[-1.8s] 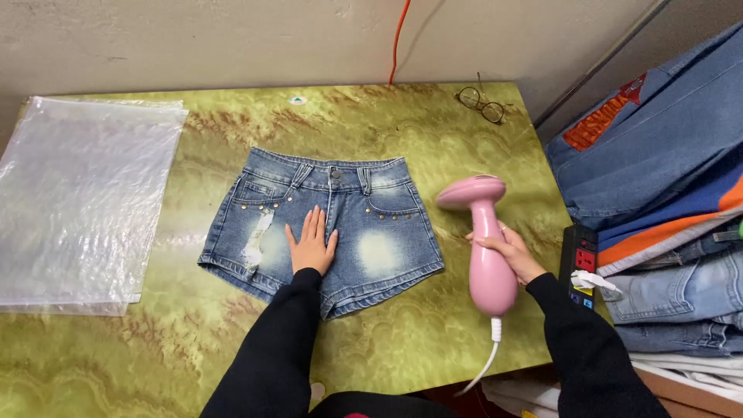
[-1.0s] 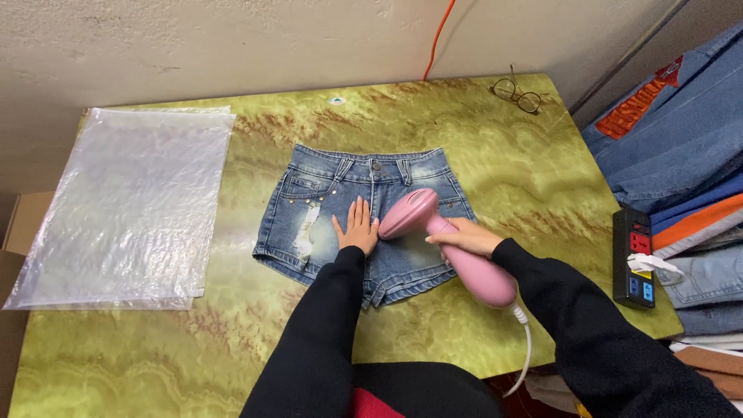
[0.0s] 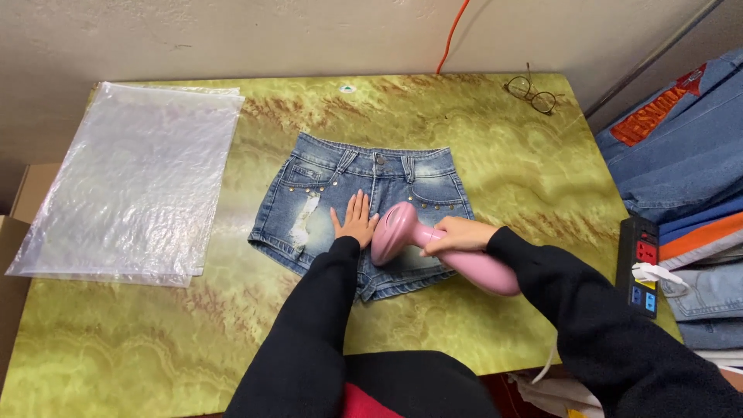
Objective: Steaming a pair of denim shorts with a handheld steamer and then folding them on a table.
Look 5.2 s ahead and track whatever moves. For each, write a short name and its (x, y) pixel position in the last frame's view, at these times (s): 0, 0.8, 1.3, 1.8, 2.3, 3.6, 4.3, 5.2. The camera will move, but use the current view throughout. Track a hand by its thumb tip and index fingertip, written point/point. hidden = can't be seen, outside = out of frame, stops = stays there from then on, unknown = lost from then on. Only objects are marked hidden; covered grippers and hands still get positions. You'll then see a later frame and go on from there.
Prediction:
pink handheld steamer: (447, 247) (448, 250) (460, 241) (494, 248) (512, 248) (531, 245) (472, 231) (474, 217)
left hand: (377, 213)/(365, 196) (374, 213)/(364, 195) (375, 218)/(358, 206) (380, 223)/(375, 201) (408, 235)/(401, 211) (393, 228)/(388, 219) (417, 230)/(394, 196) (418, 232)/(395, 198)
right hand: (421, 258)/(440, 254) (430, 264)/(447, 256) (439, 257)/(458, 249) (475, 259)/(494, 254) (494, 266)/(511, 264) (505, 246)/(518, 251) (446, 216)/(454, 220) (447, 195)/(456, 203)

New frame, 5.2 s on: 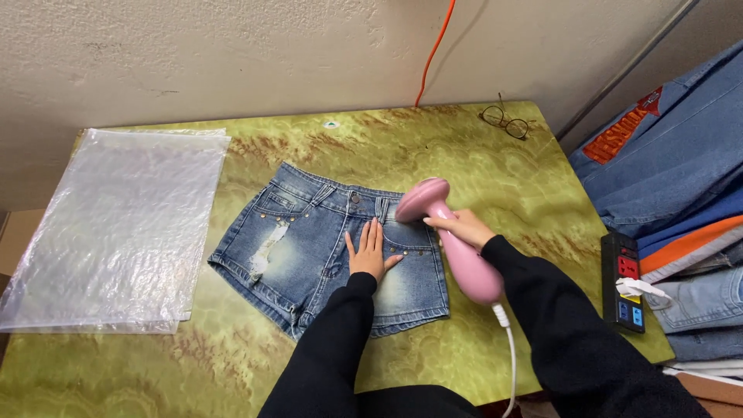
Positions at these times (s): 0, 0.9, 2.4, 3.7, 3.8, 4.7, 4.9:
pink handheld steamer: (456, 240) (457, 243) (409, 255) (393, 256) (399, 263) (406, 283) (415, 298)
left hand: (404, 258)/(380, 225) (403, 255)/(380, 223) (338, 224)/(337, 213) (316, 218)/(332, 213) (316, 220)/(334, 213) (337, 253)/(340, 229) (340, 252)/(341, 229)
right hand: (429, 221)/(438, 228) (430, 219)/(440, 230) (377, 244)/(390, 247) (366, 243)/(377, 252) (371, 253)/(382, 260) (379, 280)/(384, 276) (387, 299)/(399, 296)

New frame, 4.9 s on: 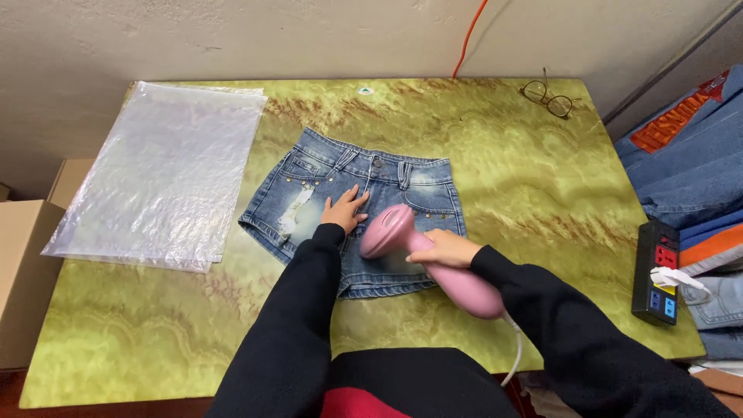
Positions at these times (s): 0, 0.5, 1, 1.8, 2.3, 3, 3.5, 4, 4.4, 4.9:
pink handheld steamer: (438, 260) (435, 263) (451, 252) (493, 236) (518, 247) (518, 225) (517, 226) (487, 219) (490, 199) (462, 199)
left hand: (366, 216)/(368, 193) (364, 213)/(365, 194) (365, 217)/(366, 201) (381, 216)/(368, 195) (408, 223)/(403, 203) (438, 231)/(425, 202) (438, 231)/(425, 203) (427, 225)/(416, 189) (427, 225)/(411, 191) (413, 223)/(394, 179)
right hand: (410, 257)/(422, 257) (403, 270)/(421, 263) (426, 265)/(440, 256) (472, 251)/(481, 243) (495, 265)/(501, 258) (489, 198)/(497, 213) (484, 197)/(496, 214) (459, 193)/(468, 206) (466, 167)/(473, 185) (435, 178)/(447, 187)

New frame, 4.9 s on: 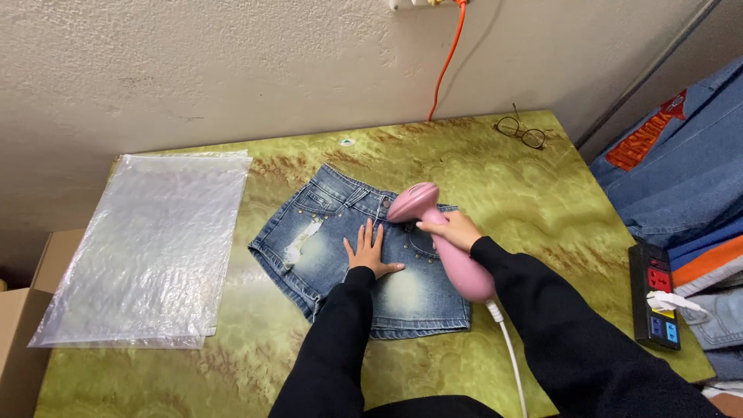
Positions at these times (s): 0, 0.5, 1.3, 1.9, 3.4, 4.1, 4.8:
pink handheld steamer: (448, 242) (440, 231) (430, 263) (372, 250) (376, 234) (357, 223) (355, 222)
blue denim shorts: (369, 257) (371, 257) (398, 264) (407, 250) stops
left hand: (404, 268)/(381, 225) (400, 257)/(381, 227) (383, 234)/(387, 238) (377, 217)/(366, 219) (393, 201)/(381, 213) (363, 186)/(352, 199) (362, 183)/(351, 199)
right hand: (420, 224)/(432, 230) (412, 210)/(425, 220) (402, 239)/(410, 238) (382, 216)/(370, 218) (424, 250)/(430, 230) (380, 257)/(381, 232) (378, 249)/(383, 228)

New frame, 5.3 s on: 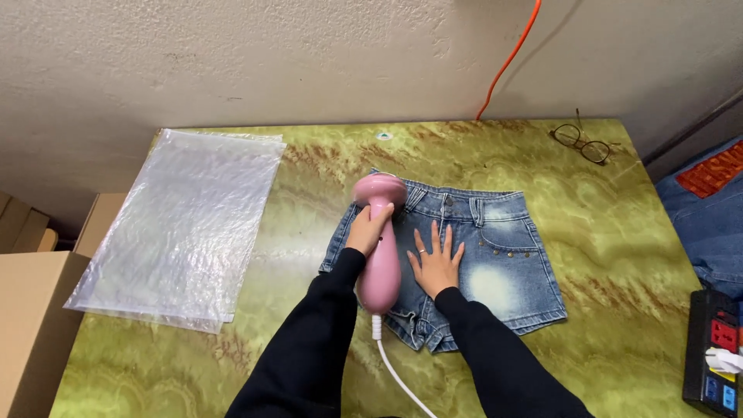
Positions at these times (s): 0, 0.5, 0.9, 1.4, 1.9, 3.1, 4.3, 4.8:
pink handheld steamer: (380, 243) (392, 260) (419, 256) (418, 266) (415, 267) (409, 288) (390, 293) (407, 268)
blue denim shorts: (442, 258) (442, 258) (448, 258) (457, 256) (462, 251) (473, 249) (465, 253) (465, 253)
left hand: (397, 207)/(385, 217) (420, 223)/(405, 233) (448, 221)/(429, 230) (450, 234)/(432, 237) (447, 235)/(431, 239) (457, 278)/(429, 267) (426, 273)/(406, 272) (436, 243)/(421, 246)
right hand: (408, 254)/(414, 232) (438, 257)/(439, 235) (449, 276)/(461, 253) (449, 273)/(465, 250) (451, 269)/(469, 246) (462, 269)/(479, 245) (443, 274)/(475, 250) (433, 295)/(472, 250)

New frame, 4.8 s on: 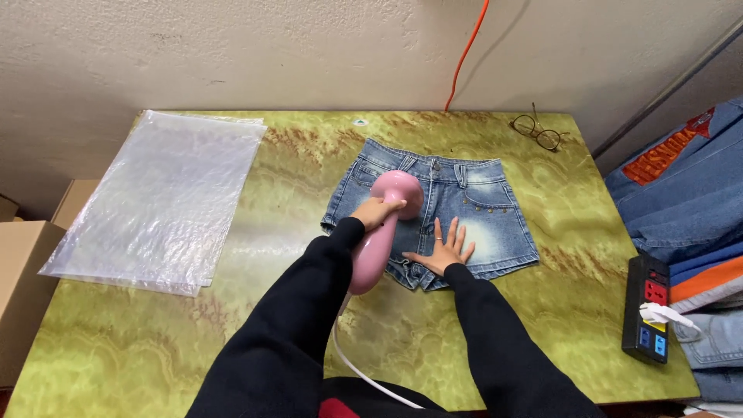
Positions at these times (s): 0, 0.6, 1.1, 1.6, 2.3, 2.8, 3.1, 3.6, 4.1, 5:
pink handheld steamer: (380, 231) (371, 229) (362, 236) (346, 255) (342, 240) (323, 251) (336, 228) (336, 237) (350, 252) (389, 244)
left hand: (406, 205)/(393, 212) (396, 198)/(383, 210) (387, 204)/(373, 217) (377, 223)/(360, 231) (363, 202)/(356, 218) (348, 212)/(334, 228) (358, 195)/(345, 208) (364, 203)/(351, 216) (378, 217)/(368, 233) (419, 212)/(398, 222)

